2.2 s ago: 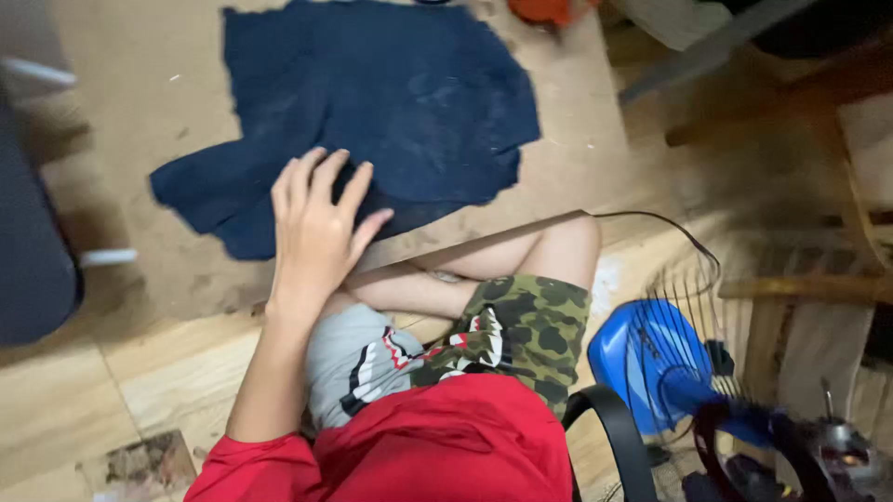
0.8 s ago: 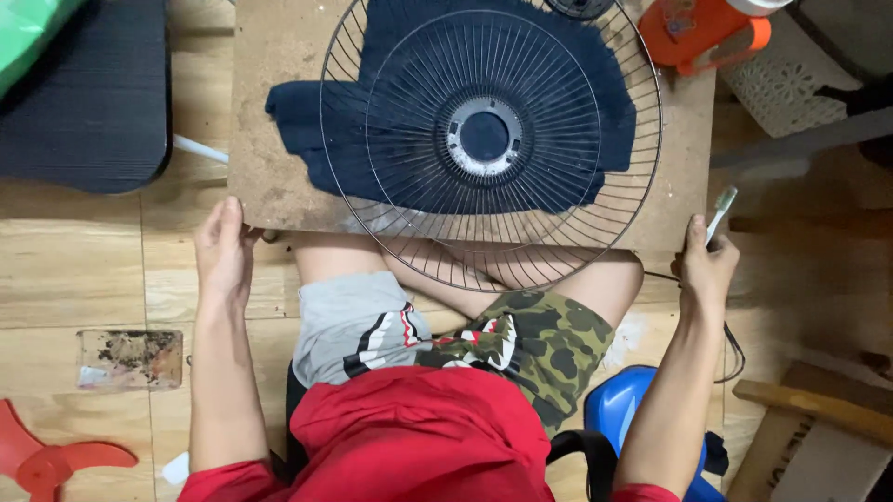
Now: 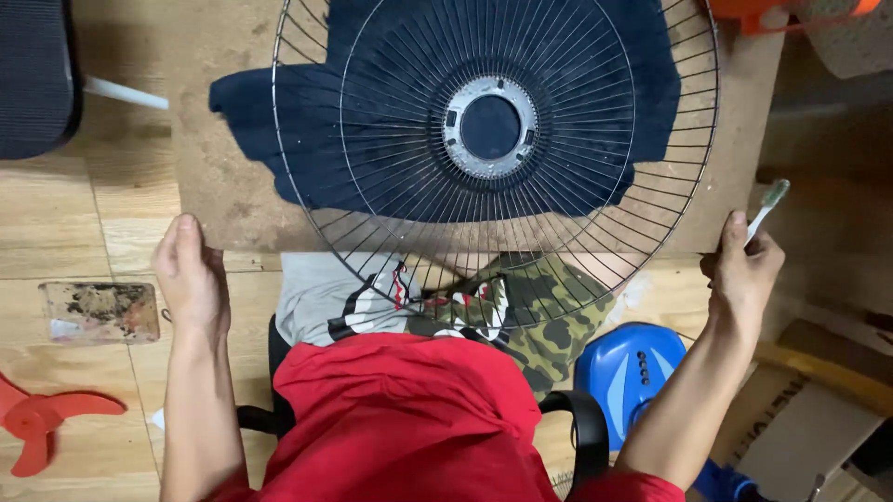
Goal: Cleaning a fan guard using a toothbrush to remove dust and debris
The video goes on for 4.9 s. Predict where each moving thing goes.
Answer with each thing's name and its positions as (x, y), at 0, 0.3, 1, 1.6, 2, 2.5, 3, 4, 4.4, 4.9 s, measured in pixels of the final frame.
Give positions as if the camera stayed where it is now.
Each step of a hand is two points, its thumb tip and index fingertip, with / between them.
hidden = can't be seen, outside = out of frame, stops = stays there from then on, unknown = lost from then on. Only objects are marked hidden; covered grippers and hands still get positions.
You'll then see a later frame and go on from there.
black wire fan guard: (490, 127) (490, 127) (490, 127) (481, 151) (480, 150) (500, 89) (501, 91) (508, 93) (498, 99) (505, 103)
white toothbrush: (760, 218) (770, 227) (783, 184) (492, 140) (447, 241) (511, 177) (516, 190) (526, 189) (484, 222) (487, 211)
left hand: (188, 218)/(197, 250) (190, 233)/(192, 272) (151, 144)/(150, 114) (285, 182)/(264, 110) (309, 113)/(287, 54) (328, 166)/(276, 123) (368, 200)/(278, 134) (365, 215)/(292, 133) (357, 213)/(303, 179) (345, 206)/(311, 167)
right hand: (739, 213)/(738, 251) (747, 223)/(751, 261) (783, 199)/(776, 195) (519, 156)/(526, 150) (474, 236)/(496, 241) (525, 222)/(538, 216) (543, 236)/(552, 222) (555, 218)/(569, 218) (529, 226)/(544, 231) (518, 219)/(543, 227)

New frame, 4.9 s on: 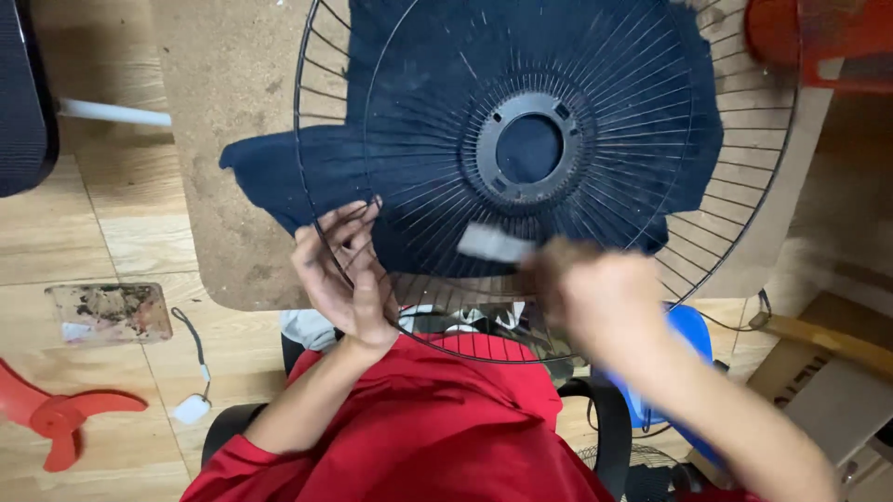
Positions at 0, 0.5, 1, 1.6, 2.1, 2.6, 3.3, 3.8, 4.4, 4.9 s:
black wire fan guard: (530, 148) (535, 143) (547, 141) (548, 144) (556, 140) (559, 141) (561, 146) stops
white toothbrush: (505, 248) (507, 237) (524, 210) (523, 263) (507, 280) (517, 273) (546, 228) (560, 228) (533, 264) (561, 240)
left hand: (366, 277)/(326, 226) (386, 267)/(349, 248) (395, 258)/(362, 246) (394, 247)/(365, 239) (396, 247)/(363, 229) (399, 241)/(367, 227) (398, 244)/(368, 232) (399, 247)/(367, 231) (398, 246)/(366, 233) (402, 247)/(372, 229)
right hand: (537, 259)/(562, 266) (552, 227)/(579, 237) (553, 225)/(577, 234) (563, 287)/(579, 286) (558, 286)/(573, 292) (559, 285)/(572, 289) (575, 261)/(587, 263) (587, 267)/(599, 272) (568, 282)/(582, 283) (603, 264)/(614, 265)

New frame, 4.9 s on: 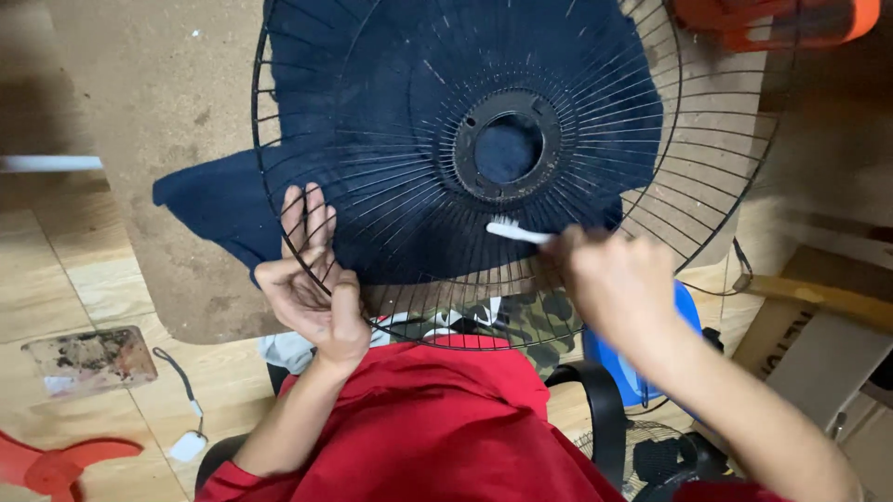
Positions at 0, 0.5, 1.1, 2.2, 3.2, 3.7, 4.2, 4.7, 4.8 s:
black wire fan guard: (508, 146) (512, 144) (512, 143) (511, 151) (522, 154) (522, 153) (526, 188) (432, 319) (432, 317)
white toothbrush: (527, 236) (540, 218) (495, 225) (459, 242) (493, 15) (441, 136) (504, 62) (497, 220) (464, 264)
left hand: (361, 261)/(325, 248) (358, 260)/(321, 254) (359, 263)/(317, 257) (358, 263)/(321, 253) (365, 275)/(332, 263) (366, 279)/(333, 267) (368, 285)/(337, 274) (249, 322)/(254, 274) (255, 319)/(253, 255)
right hand: (570, 255)/(582, 254) (583, 246)/(587, 243) (520, 255)/(544, 259) (506, 244)/(521, 240) (512, 67)/(542, 98) (489, 126)/(520, 148) (539, 84)/(572, 105) (515, 240)/(544, 256) (493, 268)/(522, 285)

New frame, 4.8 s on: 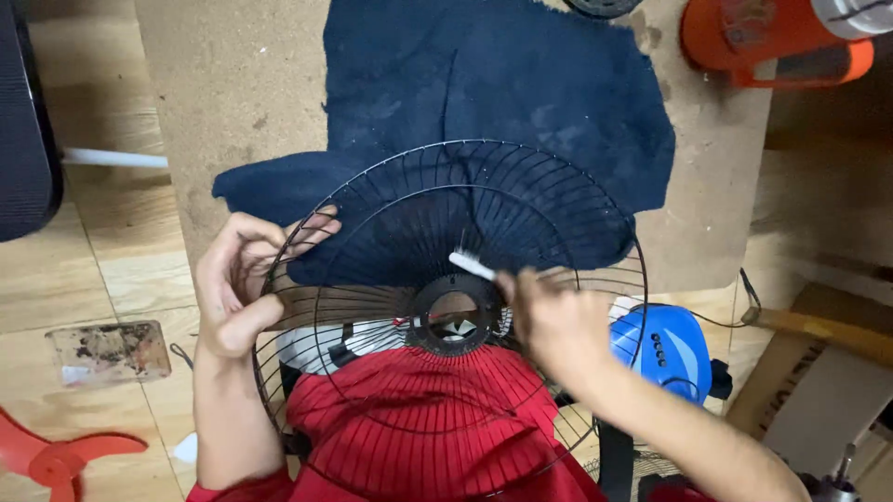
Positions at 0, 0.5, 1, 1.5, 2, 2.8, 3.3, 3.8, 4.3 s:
white toothbrush: (483, 272) (458, 266) (417, 276) (430, 243) (431, 219) (444, 249) (432, 277) (430, 264) (513, 235)
left hand: (290, 307)/(295, 248) (298, 299)/(313, 216) (295, 298)/(311, 213) (291, 298)/(311, 213) (293, 301)/(311, 211) (293, 298)/(313, 212) (294, 298)/(314, 215) (303, 303)/(317, 222) (314, 297)/(324, 222)
right hand: (510, 277)/(537, 295) (494, 257)/(525, 278) (446, 266)/(481, 278) (453, 258)/(487, 269) (448, 238)/(490, 249) (463, 231)/(497, 229) (447, 255)/(479, 249) (458, 251)/(490, 252) (533, 257)/(574, 267)

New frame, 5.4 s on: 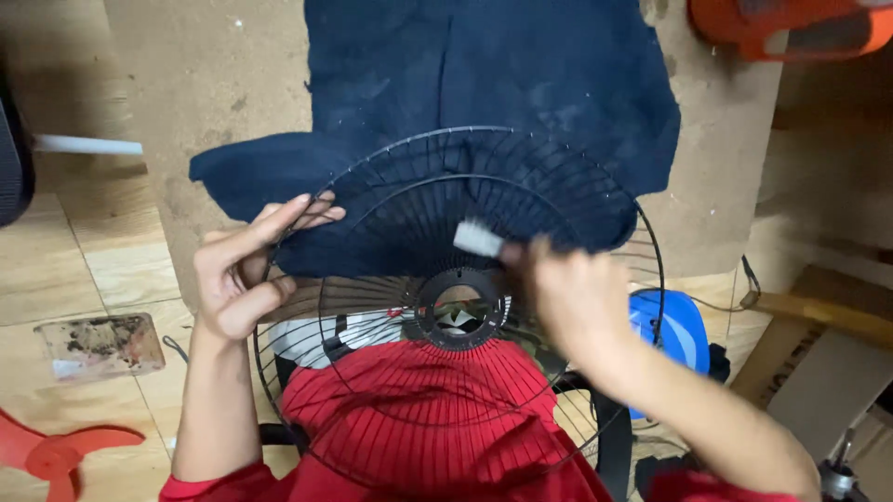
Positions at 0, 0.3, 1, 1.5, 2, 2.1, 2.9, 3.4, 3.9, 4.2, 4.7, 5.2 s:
white toothbrush: (490, 245) (496, 246) (510, 198) (525, 232) (559, 231) (510, 278) (564, 235) (527, 285) (532, 312) (570, 300) (576, 334) (533, 356)
left hand: (302, 288)/(310, 203) (303, 287)/(310, 204) (302, 286)/(310, 202) (301, 287)/(311, 203) (303, 286)/(311, 200) (305, 285)/(311, 199) (297, 284)/(307, 198) (300, 281)/(311, 197) (298, 284)/(306, 192) (299, 281)/(307, 193) (299, 285)/(306, 198) (299, 269)/(299, 191)
right hand: (521, 251)/(552, 265) (524, 254)/(557, 269) (525, 222)/(565, 242) (549, 241)/(586, 259) (587, 294)/(590, 294) (570, 304)/(571, 314) (602, 316)/(591, 303) (572, 309)/(586, 308) (606, 334)/(602, 333) (594, 321)/(616, 339) (598, 375)/(628, 397) (580, 373)/(569, 354)

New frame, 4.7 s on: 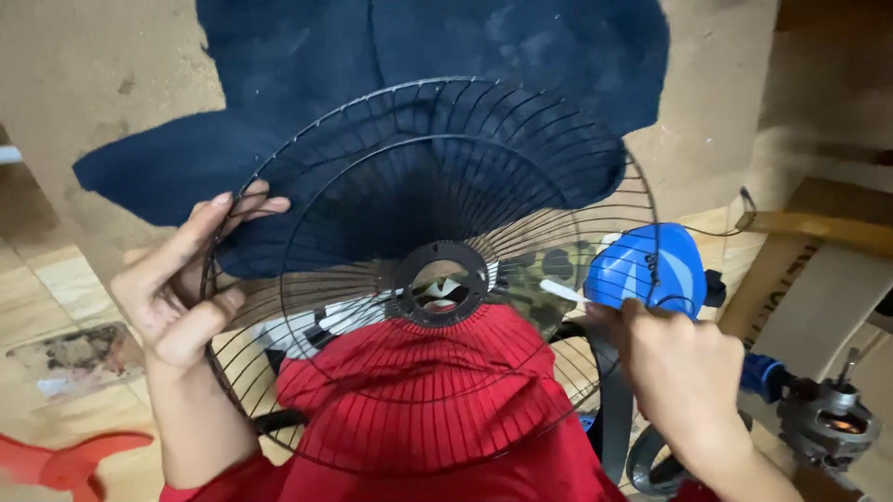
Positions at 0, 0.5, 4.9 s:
white toothbrush: (571, 296) (526, 326) (291, 266)
left hand: (245, 299)/(225, 199) (242, 279)/(214, 191) unknown
right hand: (597, 336)/(631, 356) (577, 339)/(565, 321) (326, 275)/(359, 294)

